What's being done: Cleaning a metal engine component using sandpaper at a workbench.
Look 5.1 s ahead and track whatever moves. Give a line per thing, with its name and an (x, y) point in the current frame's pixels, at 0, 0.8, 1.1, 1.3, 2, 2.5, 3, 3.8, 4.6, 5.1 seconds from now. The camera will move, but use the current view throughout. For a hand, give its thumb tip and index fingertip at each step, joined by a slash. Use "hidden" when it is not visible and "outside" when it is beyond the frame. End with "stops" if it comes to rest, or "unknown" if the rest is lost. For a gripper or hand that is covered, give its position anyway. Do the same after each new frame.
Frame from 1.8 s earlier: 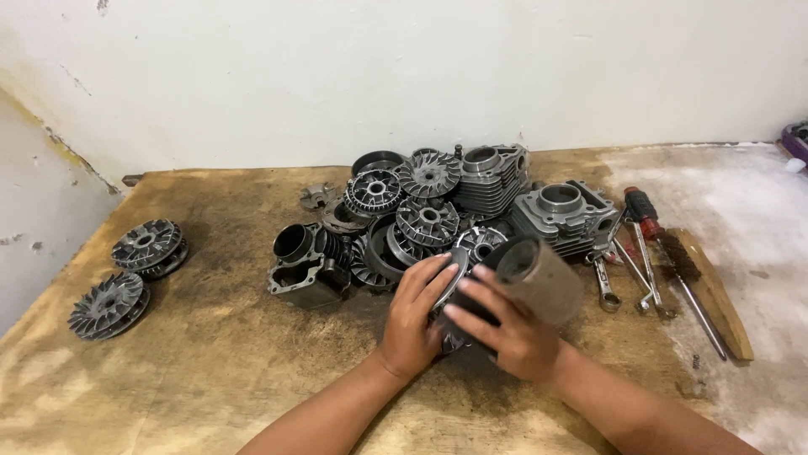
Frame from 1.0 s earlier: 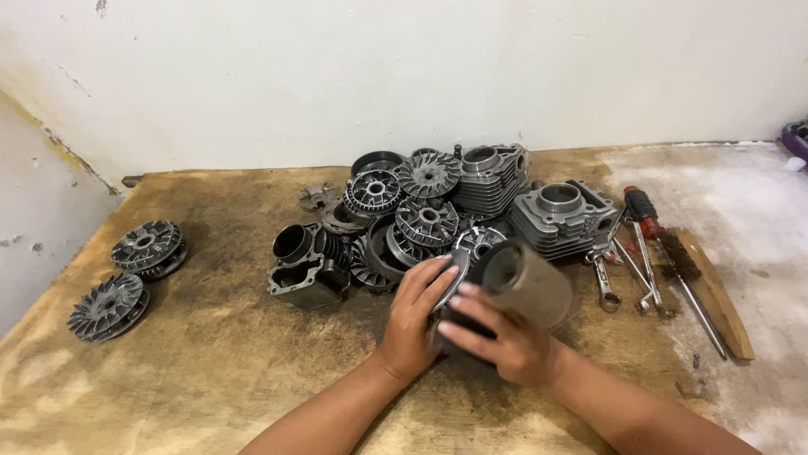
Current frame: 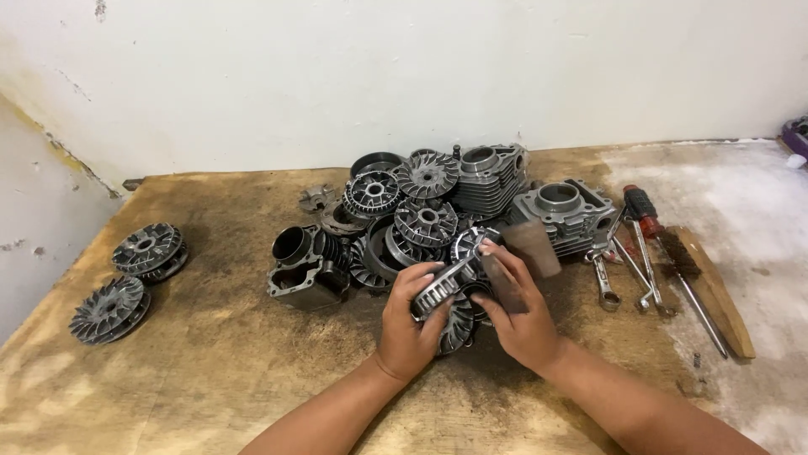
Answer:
round ribbed metal variator pulley: (444, 288) (440, 285) (448, 286) (453, 286) (449, 286) (450, 285) (449, 282) (429, 269) (448, 290) (433, 290)
roll of sandpaper: (524, 257) (534, 260) (547, 254) (530, 263) (518, 281) (532, 266) (552, 246) (540, 250) (523, 259) (511, 263)
left hand: (450, 301)/(431, 276) (449, 304)/(442, 264) (448, 301)/(452, 265) (454, 309)/(457, 270) (458, 306)/(453, 268) (454, 305)/(454, 271) (450, 308)/(451, 270) (438, 272)/(409, 247) (397, 259)/(457, 262) (410, 281)/(448, 250)
right hand: (473, 298)/(478, 250) (476, 290)/(473, 265) (482, 290)/(473, 280) (465, 313)/(456, 297) (460, 322)/(444, 322) (467, 314)/(455, 302) (492, 286)/(481, 267) (485, 285)/(472, 270) (471, 308)/(453, 289) (471, 314)/(447, 293)

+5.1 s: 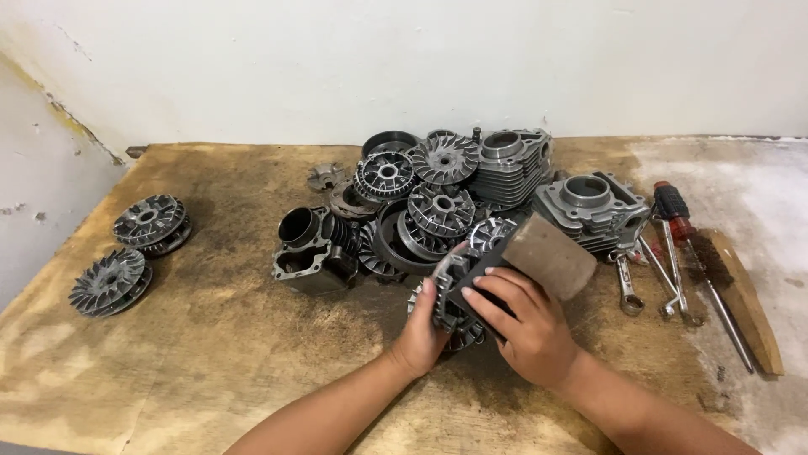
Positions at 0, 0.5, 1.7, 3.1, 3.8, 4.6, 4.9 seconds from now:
round ribbed metal variator pulley: (452, 286) (449, 286) (459, 284) (459, 287) (441, 286) (437, 301) (440, 303)
roll of sandpaper: (538, 263) (520, 269) (522, 260) (522, 259) (506, 228) (515, 247) (537, 248)
left hand: (430, 275)/(469, 244) (425, 273)/(477, 256) (446, 305)/(466, 242) (444, 312)/(447, 243) (394, 258)/(449, 249) (389, 269)/(449, 262) (395, 269)/(453, 267)
right hand: (490, 313)/(467, 290) (471, 311)/(452, 311) (477, 318)/(467, 294) (487, 320)/(475, 288) (492, 275)/(459, 269) (485, 317)/(464, 293) (505, 293)/(475, 278)

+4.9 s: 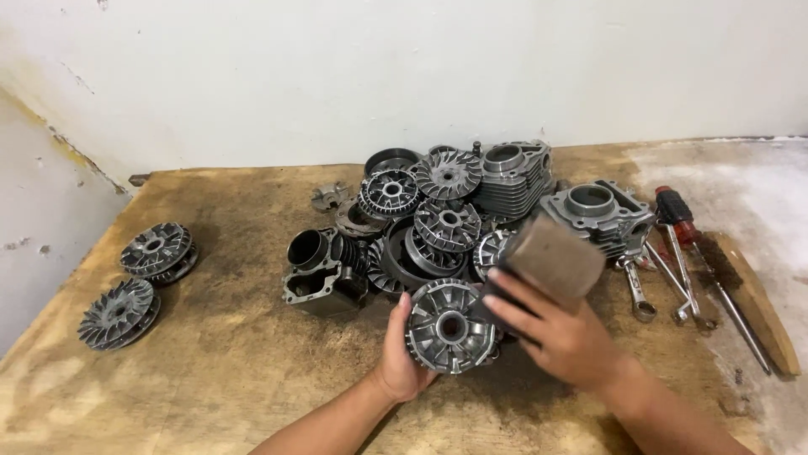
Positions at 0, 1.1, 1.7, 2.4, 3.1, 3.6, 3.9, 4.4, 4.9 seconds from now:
round ribbed metal variator pulley: (451, 326) (453, 330) (449, 342) (455, 340) (458, 343) (453, 346) (449, 348) (452, 345) (460, 341)
roll of sandpaper: (545, 265) (548, 273) (522, 295) (539, 304) (542, 306) (531, 319) (522, 320) (521, 313) (535, 294)
left hand: (403, 294)/(461, 287) (410, 306)/(465, 297) (441, 338)/(478, 294) (445, 363)/(480, 297) (477, 376)/(481, 295) (487, 381)/(480, 294) (488, 374)/(484, 300) (474, 367)/(480, 298) (465, 369)/(477, 296)
right hand: (516, 312)/(485, 299) (513, 329)/(486, 301) (470, 353)/(463, 342) (468, 361)/(462, 352) (488, 358)/(475, 346) (488, 366)/(466, 361) (484, 368)/(460, 366) (476, 360)/(464, 355) (498, 345)/(479, 338)

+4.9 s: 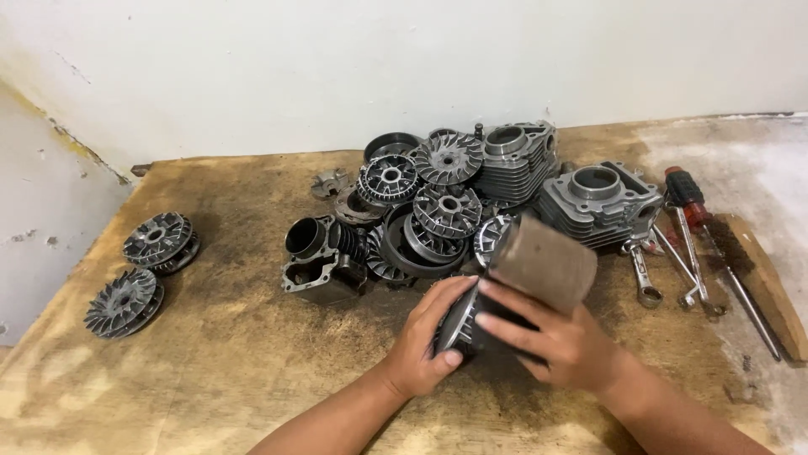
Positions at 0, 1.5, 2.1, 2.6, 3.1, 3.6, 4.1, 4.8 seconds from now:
round ribbed metal variator pulley: (457, 324) (467, 337) (460, 327) (456, 327) (453, 318) (447, 308) (435, 301) (435, 296)
roll of sandpaper: (535, 274) (530, 257) (528, 271) (531, 246) (528, 250) (530, 240) (530, 262) (538, 270)
left hand: (461, 353)/(475, 278) (463, 377)/(484, 289) (445, 357)/(479, 286) (428, 337)/(477, 283) (415, 322)/(464, 294) (401, 288)/(449, 273) (397, 273)/(446, 270) (405, 275)/(445, 268)
right hand: (497, 327)/(477, 320) (499, 329)/(482, 303) (494, 331)/(479, 312) (503, 314)/(483, 284) (493, 328)/(475, 296) (494, 312)/(474, 279) (482, 332)/(461, 323) (487, 311)/(465, 311)

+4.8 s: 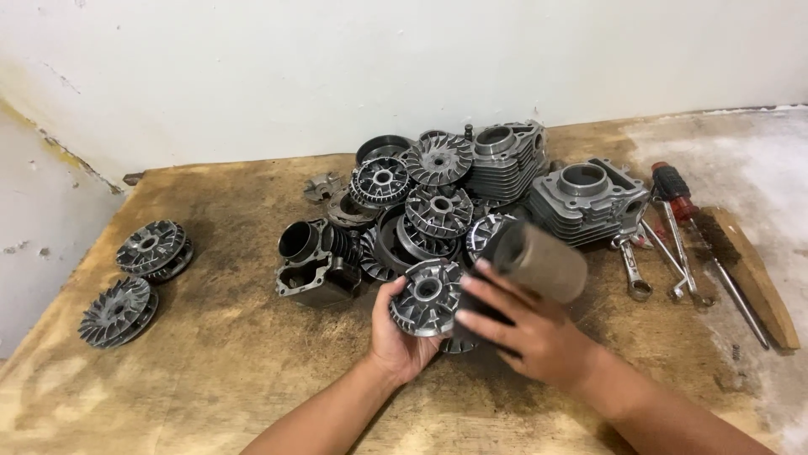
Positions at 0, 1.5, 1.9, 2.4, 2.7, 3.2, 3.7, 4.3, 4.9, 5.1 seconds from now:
round ribbed metal variator pulley: (429, 297) (432, 284) (435, 279) (438, 280) (437, 277) (435, 273) (433, 272) (437, 277) stops
roll of sandpaper: (529, 270) (539, 269) (544, 269) (537, 273) (529, 281) (519, 283) (541, 265) (553, 259) (535, 264) (558, 246)
left hand: (399, 277)/(438, 269) (400, 278)/(432, 267) (421, 284)/(418, 251) (405, 279)/(418, 247) (404, 279)/(407, 246) (408, 281)/(398, 251) (417, 282)/(398, 245) (434, 292)/(417, 252) (447, 305)/(421, 253) (442, 305)/(423, 259)
right hand: (480, 312)/(457, 312) (479, 322)/(452, 299) (471, 318)/(452, 296) (469, 326)/(451, 292) (464, 331)/(439, 312) (476, 319)/(438, 308) (496, 296)/(462, 271) (489, 299)/(473, 265) (486, 310)/(459, 288) (500, 292)/(480, 262)

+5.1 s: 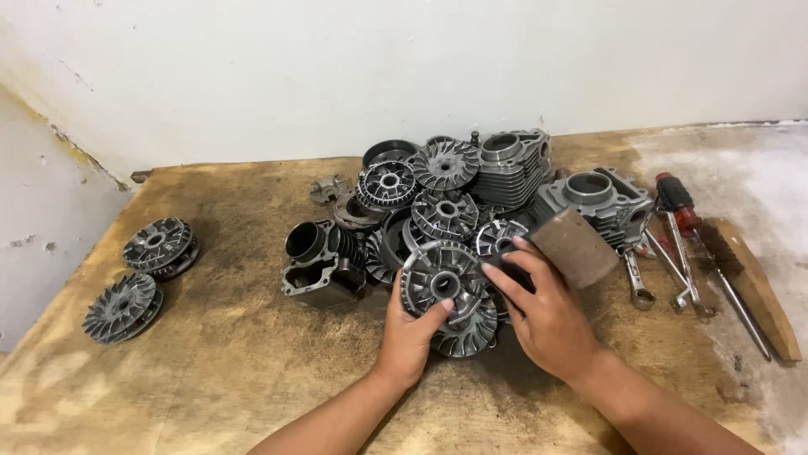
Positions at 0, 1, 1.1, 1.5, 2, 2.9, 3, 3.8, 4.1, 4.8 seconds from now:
round ribbed metal variator pulley: (443, 282) (441, 279) (445, 283) (452, 298) (451, 303) (459, 312) stops
roll of sandpaper: (563, 252) (569, 242) (570, 251) (550, 253) (561, 244) (574, 242) (570, 243) (524, 279) (518, 283) (511, 277)
left hand: (447, 308)/(429, 262) (443, 303)/(429, 264) (446, 305)/(433, 263) (445, 314)/(446, 291) (438, 313)/(435, 286) (452, 327)/(462, 299) (453, 329)/(463, 300) (443, 324)/(455, 291) (444, 326)/(453, 290) (447, 323)/(460, 293)
right hand: (505, 295)/(485, 265) (516, 290)/(491, 267) (512, 290)/(488, 278) (503, 309)/(477, 291) (506, 295)/(484, 270) (515, 293)/(493, 263) (510, 297)/(489, 268) (501, 333)/(466, 320) (500, 323)/(460, 322) (501, 328)/(460, 316)

